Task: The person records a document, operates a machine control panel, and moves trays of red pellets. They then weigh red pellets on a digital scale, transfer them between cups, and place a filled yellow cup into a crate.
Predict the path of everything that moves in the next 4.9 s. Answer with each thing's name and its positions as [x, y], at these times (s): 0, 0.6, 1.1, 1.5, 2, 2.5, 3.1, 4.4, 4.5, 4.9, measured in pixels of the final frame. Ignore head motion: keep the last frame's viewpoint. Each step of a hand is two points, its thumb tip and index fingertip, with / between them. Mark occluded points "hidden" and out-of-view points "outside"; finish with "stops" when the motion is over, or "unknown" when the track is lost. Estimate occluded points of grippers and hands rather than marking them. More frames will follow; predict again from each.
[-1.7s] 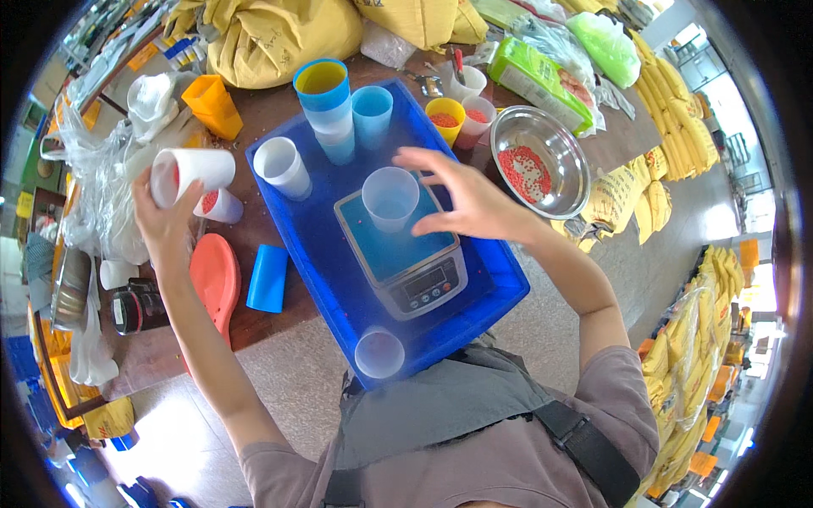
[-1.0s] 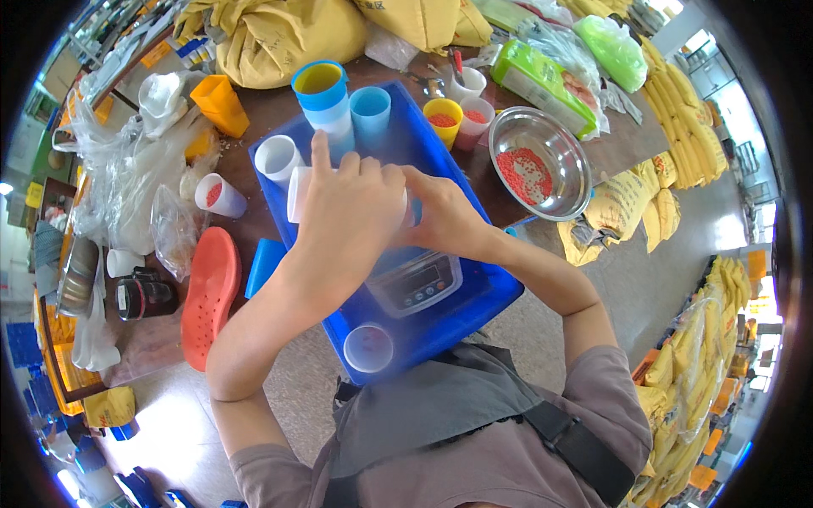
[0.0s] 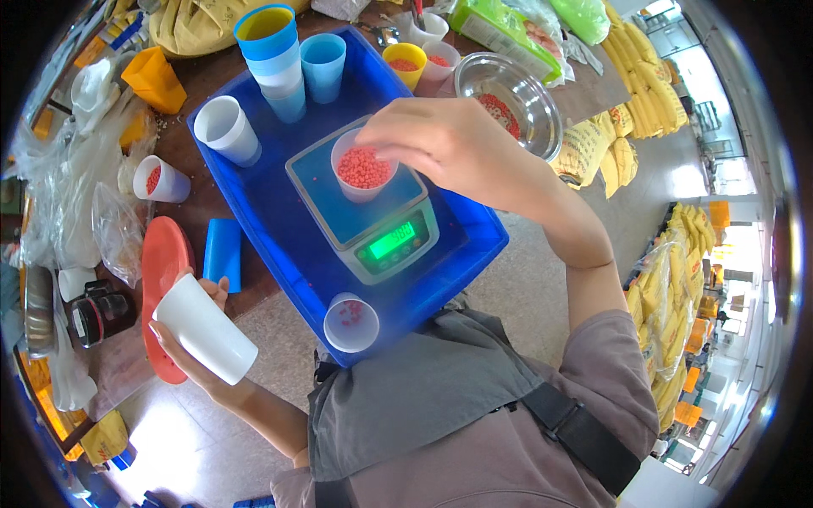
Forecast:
clear plastic measuring cup: [363, 166] [363, 166] [363, 166] [363, 166] [363, 166] [363, 166] [278, 159] [365, 167] stops
white plastic cup: [206, 328] [221, 343] [222, 342] [222, 358] [225, 351] [247, 321] [285, 258] [289, 171] [273, 189] [218, 260]
left hand: [152, 323]/[187, 272] [172, 336]/[206, 291] [170, 336]/[209, 290] [171, 355]/[202, 311] [179, 348]/[208, 306] [203, 323]/[224, 270] [334, 266]/[286, 199] [373, 181]/[373, 155] [365, 188]/[355, 133] [181, 248]/[184, 208]
right hand: [385, 154]/[366, 139] [377, 163]/[373, 160] [402, 53]/[392, 40] [404, 60]/[399, 57] [479, 135]/[464, 97] [387, 185]/[356, 121] [297, 234]/[257, 236] [412, 186]/[393, 127] [463, 128]/[451, 96] [482, 123]/[472, 109]

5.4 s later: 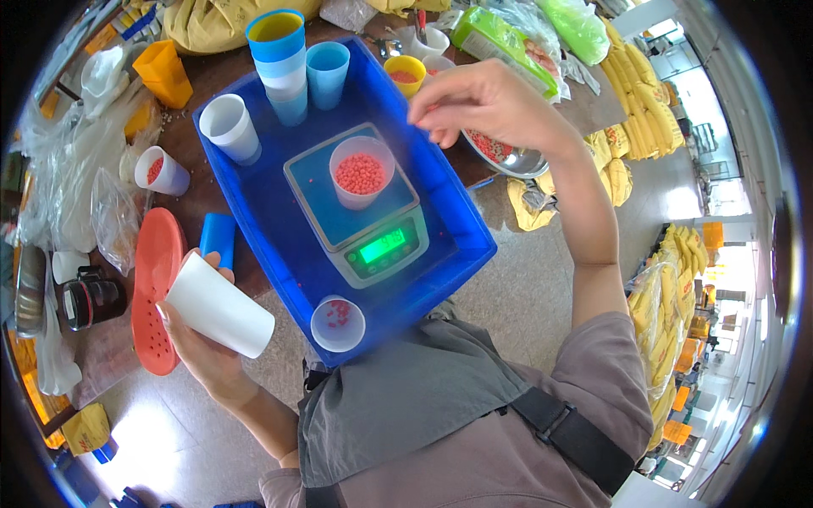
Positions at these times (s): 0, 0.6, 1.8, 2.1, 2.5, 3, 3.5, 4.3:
clear plastic measuring cup: [361, 171] [361, 171] [361, 171] [361, 171] [361, 171] [361, 171] [315, 200] [246, 162]
white plastic cup: [218, 306] [215, 320] [219, 319] [217, 322] [219, 318] [219, 326] [276, 282] [106, 373]
left hand: [154, 302]/[189, 256] [157, 319]/[187, 275] [163, 317]/[190, 277] [163, 321]/[189, 281] [159, 317]/[189, 278] [159, 318]/[191, 277] [328, 274]/[291, 216] [102, 362]/[85, 365]
right hand: [429, 121]/[417, 117] [469, 117]/[459, 91] [390, 149]/[381, 142] [370, 149]/[351, 138] [400, 120]/[384, 112] [474, 114]/[466, 94] [332, 207]/[288, 180] [265, 174]/[205, 129]

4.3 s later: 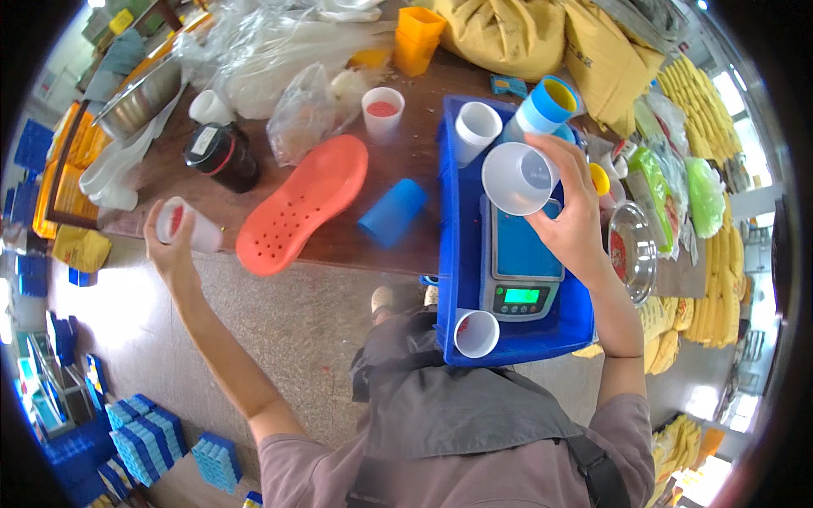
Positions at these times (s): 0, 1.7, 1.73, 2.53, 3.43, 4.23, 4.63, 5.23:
clear plastic measuring cup: [520, 179] [616, 291] [618, 291] [658, 284] hidden [563, 232] stops
white plastic cup: [189, 226] [193, 210] stops
frosted translucent cup: [615, 193] [626, 197] [622, 196] [642, 198] [546, 178] [399, 236] [374, 254] [382, 270]
left hand: [191, 214]/[165, 201] [610, 198]/[615, 169] [609, 201]/[615, 170] [633, 218]/[634, 178] [555, 228]/[554, 215] [361, 189]/[379, 174] [325, 210]/[363, 196] [333, 230]/[366, 212]
right hand: [523, 196]/[530, 140] [581, 299]/[616, 270] [583, 300]/[618, 271] [636, 285]/[656, 277] [531, 257]/[546, 208] [616, 254]/[618, 249] [633, 235]/[628, 230] [620, 212]/[615, 201]

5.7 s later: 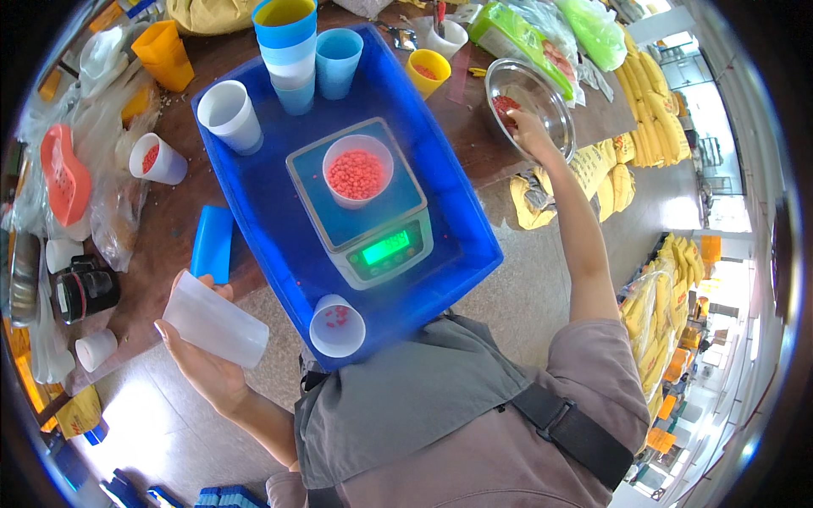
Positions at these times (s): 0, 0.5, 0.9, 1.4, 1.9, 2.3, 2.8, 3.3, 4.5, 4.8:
clear plastic measuring cup: [357, 171] [357, 171] [357, 171] [357, 171] [357, 171] [357, 171] [357, 171] [357, 171] [309, 151] [184, 227]
frosted translucent cup: [216, 320] [216, 324] [213, 329] [213, 338] [211, 348] [210, 345] [216, 352] [227, 324] [299, 240] [210, 310]
left hand: [154, 325]/[183, 277] [153, 323]/[182, 274] [156, 329]/[183, 282] [156, 332]/[191, 288] [155, 343]/[189, 298] [152, 334]/[189, 291] [154, 341]/[192, 292] [154, 308]/[202, 262] [333, 266]/[278, 194] [248, 326]/[184, 263]
right hand: [510, 129]/[506, 114] [463, 120]/[451, 115] [394, 134]/[369, 122] [423, 113]/[401, 108] [402, 116]/[374, 112] [507, 94]/[504, 83] [357, 170]/[366, 167] [445, 116]/[435, 102] [308, 214]/[253, 219] [216, 275]/[163, 326]

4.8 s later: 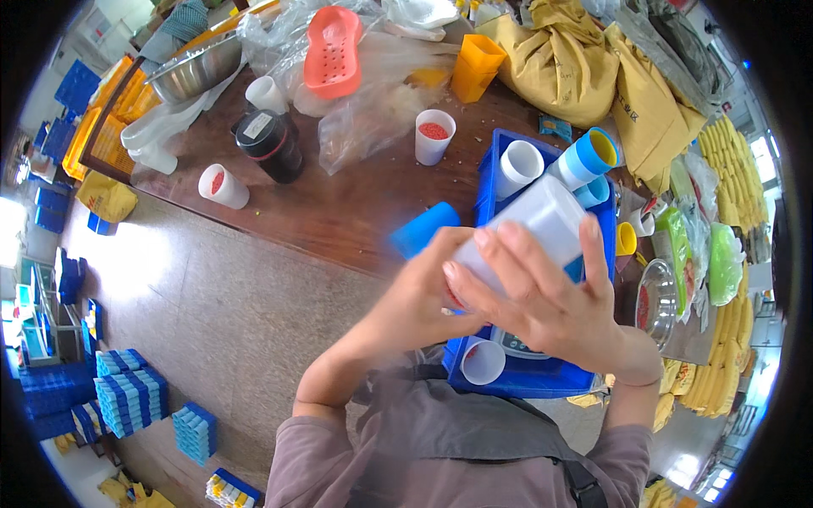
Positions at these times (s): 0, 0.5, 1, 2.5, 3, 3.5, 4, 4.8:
clear plastic measuring cup: [531, 231] [553, 243] [589, 275] hidden [576, 280] stops
frosted translucent cup: [464, 282] [188, 176] [190, 181] [215, 180] stops
white plastic cup: [433, 136] [433, 136] [433, 136] [575, 232] [559, 242] [391, 257] [390, 276] [386, 277]
left hand: [485, 314]/[482, 240] [178, 164]/[161, 162] [194, 168]/[160, 168] [587, 272]/[591, 261] [561, 278]/[550, 183] [352, 221]/[391, 211] [356, 242]/[390, 236] [352, 243]/[386, 240]
right hand: [512, 270]/[466, 265] [554, 255]/[564, 204] [586, 292]/[609, 247] [556, 300]/[582, 261] [621, 308]/[631, 299] [647, 302]/[646, 299] [625, 272]/[617, 264] [635, 279]/[634, 266]

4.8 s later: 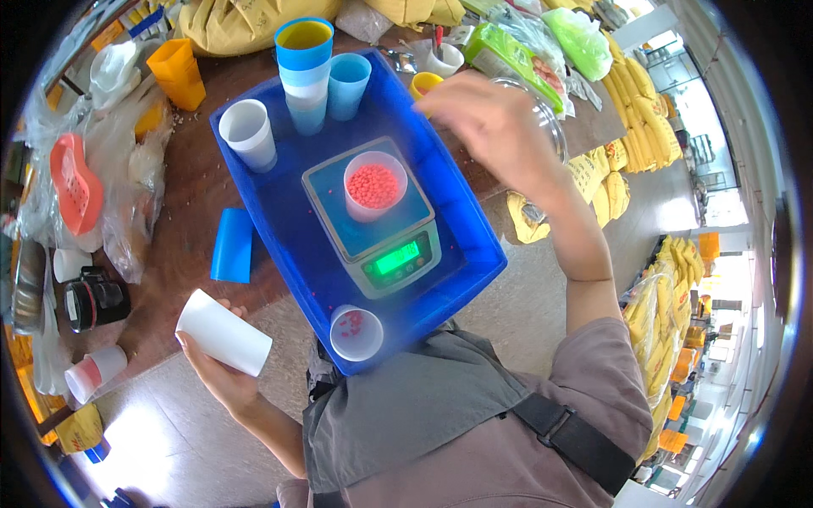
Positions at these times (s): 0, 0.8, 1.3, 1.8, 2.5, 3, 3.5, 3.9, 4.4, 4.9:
left hand: [176, 336]/[201, 302] [179, 338]/[200, 303] [179, 336]/[202, 303] [179, 341]/[201, 309] [179, 330]/[202, 298] [179, 335]/[201, 301] [177, 351]/[193, 321] [177, 340]/[198, 305] [178, 346]/[195, 313] [175, 346]/[189, 315]
right hand: [453, 125]/[439, 114] [390, 172]/[378, 160] [517, 115]/[511, 103] [373, 191]/[372, 187] [534, 109]/[531, 102] [411, 165]/[395, 157] [391, 173]/[384, 166] [527, 104]/[522, 85] [384, 189]/[375, 183] [412, 158]/[400, 151]

